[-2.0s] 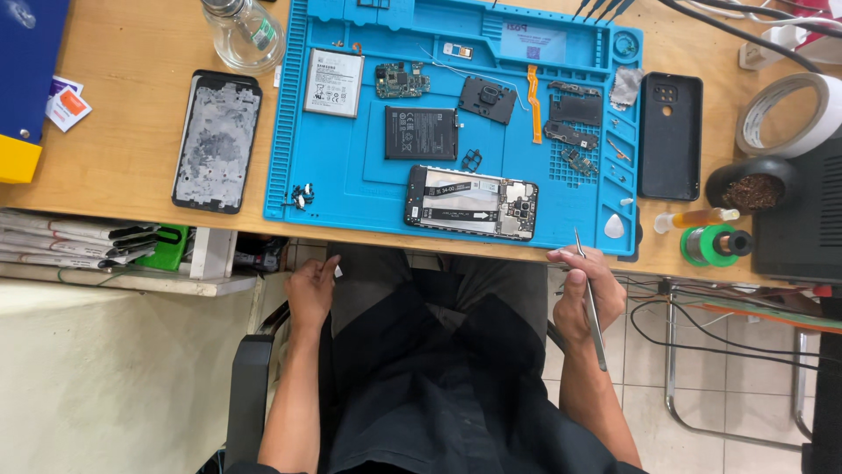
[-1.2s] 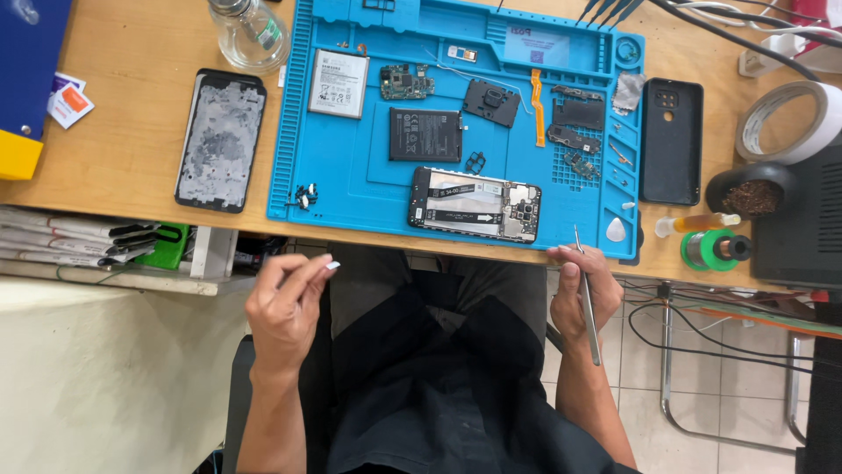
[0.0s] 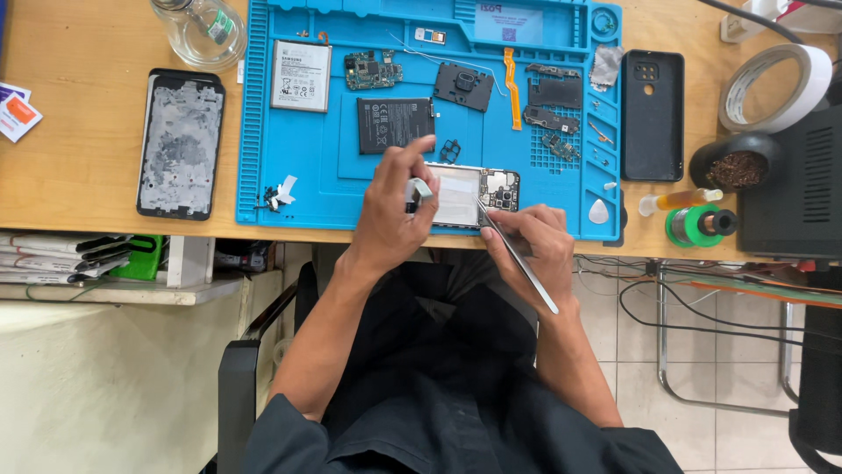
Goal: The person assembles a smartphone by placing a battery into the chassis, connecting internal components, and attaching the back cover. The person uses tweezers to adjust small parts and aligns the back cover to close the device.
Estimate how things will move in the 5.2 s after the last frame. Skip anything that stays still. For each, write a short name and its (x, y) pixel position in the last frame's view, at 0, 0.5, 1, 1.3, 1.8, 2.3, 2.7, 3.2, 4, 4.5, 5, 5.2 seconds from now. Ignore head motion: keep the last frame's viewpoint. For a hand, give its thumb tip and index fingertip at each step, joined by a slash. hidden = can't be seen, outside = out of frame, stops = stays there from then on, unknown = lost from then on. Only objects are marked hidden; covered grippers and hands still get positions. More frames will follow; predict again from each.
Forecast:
metal tweezers: (518, 259) (518, 254) (523, 253) (517, 250) (517, 249) (515, 250) (513, 245) (511, 247) (511, 247) (545, 251) (659, 213) (573, 133)
long white adhesive backing strip: (455, 186) (455, 186) (455, 186) (455, 186) (455, 186) (447, 186) (435, 169) (416, 140) (254, 189) (260, 192) stops
left hand: (433, 184)/(434, 140) (410, 180)/(409, 151) (411, 180)/(412, 154) (413, 180)/(414, 154) (413, 182)/(414, 156) (424, 185)/(421, 156) (462, 196)/(478, 170) (414, 149)/(411, 127) (266, 223)/(273, 222) (384, 245)/(370, 229) (450, 222)/(448, 176) (415, 197)/(407, 148)
right hand: (483, 227)/(490, 212) (485, 223)/(487, 215) (489, 220)/(491, 213) (484, 221)/(487, 214) (483, 220)/(484, 213) (483, 220)/(485, 212) (479, 218)/(484, 208) (478, 219)/(480, 210) (478, 218)/(483, 212) (520, 220)/(524, 212) (594, 216)/(575, 215) (563, 179)/(571, 171)

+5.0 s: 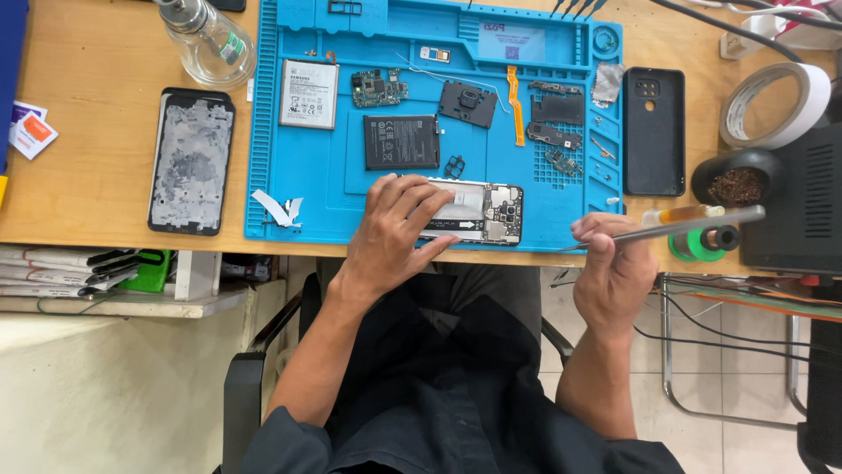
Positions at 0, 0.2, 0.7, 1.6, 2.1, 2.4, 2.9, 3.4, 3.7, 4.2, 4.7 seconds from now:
metal tweezers: (664, 230) (578, 151) (548, 22) hidden hidden hidden hidden hidden hidden hidden hidden
black phone battery: (401, 142) (401, 142) (401, 142) (401, 142) (401, 142) (397, 142) (407, 147) (473, 186) (453, 211) stops
left hand: (456, 237)/(455, 192) (422, 212)/(415, 166) (415, 215)/(389, 162) (416, 215)/(389, 160) (416, 213)/(388, 158) (414, 213)/(389, 156) (415, 212)/(389, 157) (409, 211)/(376, 154) (403, 212)/(372, 155) (405, 214)/(376, 156) (407, 214)/(379, 156)
right hand: (600, 233)/(581, 231) (568, 195)/(576, 187) (577, 39)/(574, 27) outside (517, 3)/(551, 15) (412, 171)/(409, 119) (448, 147)/(421, 104) (511, 191)/(506, 163) (485, 200)/(467, 178) (459, 244)/(458, 181) (452, 245)/(463, 169)

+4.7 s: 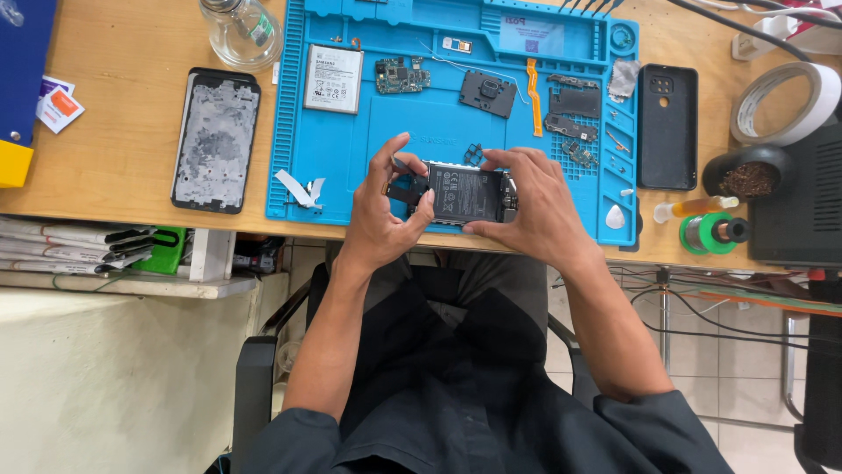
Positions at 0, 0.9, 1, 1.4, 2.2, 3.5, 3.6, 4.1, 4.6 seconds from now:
left hand: (428, 196)/(404, 136) (471, 217)/(424, 147) (488, 237)/(482, 195) (508, 230)/(501, 193) (506, 234)/(503, 192) (505, 237)/(503, 192) stops
right hand: (470, 230)/(484, 154) (482, 233)/(495, 220) (483, 235)/(498, 220) (497, 220)/(511, 195) (511, 190)/(534, 156) (510, 190)/(538, 151) (509, 190)/(538, 151) (513, 187)/(542, 151) (526, 185)/(553, 150)

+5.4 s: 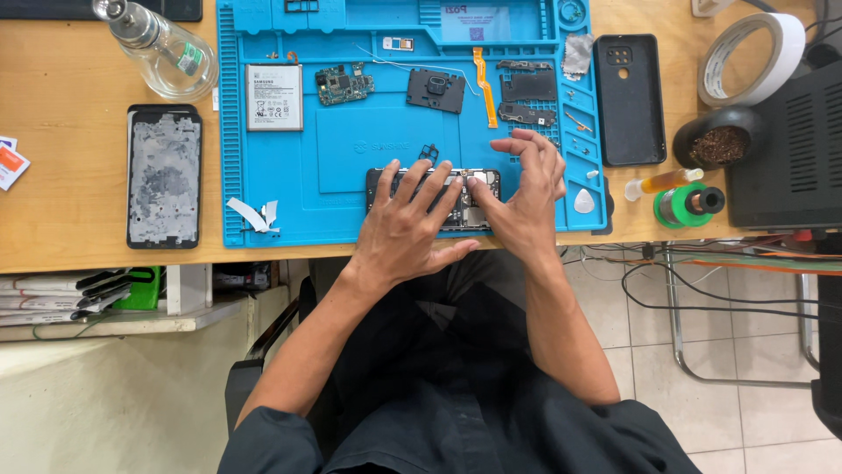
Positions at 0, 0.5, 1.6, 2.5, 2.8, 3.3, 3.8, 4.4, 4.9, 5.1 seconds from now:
left hand: (478, 244)/(459, 186) (476, 241)/(460, 183) (462, 248)/(461, 208) (461, 242)/(456, 207) (463, 249)/(460, 219) (464, 247)/(461, 217) (466, 246)/(460, 219) (467, 250)/(459, 219) (435, 222)/(423, 189) (299, 130)/(266, 102)
right hand: (472, 182)/(492, 148) (467, 180)/(496, 145) (469, 184)/(501, 151) (469, 202)/(499, 162) (467, 216)/(494, 170) (465, 214)/(493, 170) (468, 216)/(493, 173) (492, 178)/(520, 154) (434, 102)/(436, 64) (431, 106)/(433, 74)

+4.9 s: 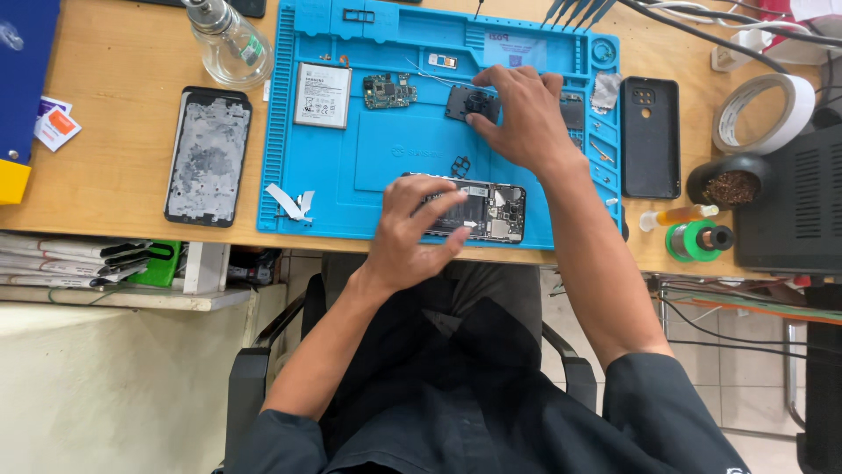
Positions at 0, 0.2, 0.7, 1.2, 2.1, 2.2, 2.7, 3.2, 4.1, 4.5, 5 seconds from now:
teal phone back cover: hidden outside outside outside outside (426, 10) (362, 150) (375, 148) stops
small black camera bracket: (460, 167) (460, 167) (460, 167) (460, 167) (460, 167) (460, 167) (461, 169) (522, 195) (522, 230) (511, 236) (510, 240)
left hand: (468, 230)/(460, 197) (350, 131)/(324, 102) (251, 162)/(179, 118) outside outside outside (319, 143)/(333, 132) (335, 135)/(344, 122) (511, 243)/(511, 225) stops
right hand: (471, 121)/(478, 87) (467, 125)/(473, 96) (480, 120)/(485, 88) (531, 88)/(526, 77) (552, 56)/(560, 43) (557, 68)/(552, 36) (473, 172)/(458, 162) (529, 199)/(532, 201) (538, 227)/(538, 225) (519, 238)/(518, 225) (525, 245)/(515, 234)

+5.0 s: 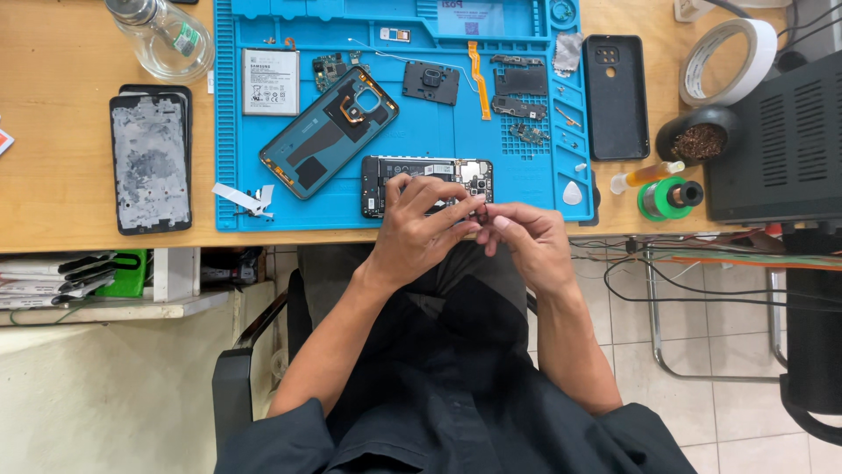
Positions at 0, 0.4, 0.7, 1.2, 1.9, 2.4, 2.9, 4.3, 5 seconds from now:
teal phone back cover: (329, 133) (329, 133) (329, 133) (329, 133) (329, 133) (333, 126) (413, 148) (434, 152) (436, 180)
small black camera bracket: (480, 213) (486, 197) (480, 186) (481, 185) (480, 185) (480, 185) hidden hidden hidden
left hand: (478, 222)/(479, 201) (485, 206)/(485, 185) (474, 196)/(474, 173) (472, 198)/(469, 179) (439, 168)/(435, 143) (318, 139)/(300, 101) (380, 132)/(400, 118) (452, 183)/(454, 188) (457, 200)/(464, 203)
right hand: (496, 217)/(485, 207) (495, 203)/(497, 189) (505, 178)/(505, 164) (491, 187)/(491, 177) (505, 180)/(505, 165) (505, 180)/(506, 165) (506, 159)/(517, 121) (492, 152)/(493, 139) (488, 192)/(494, 193)

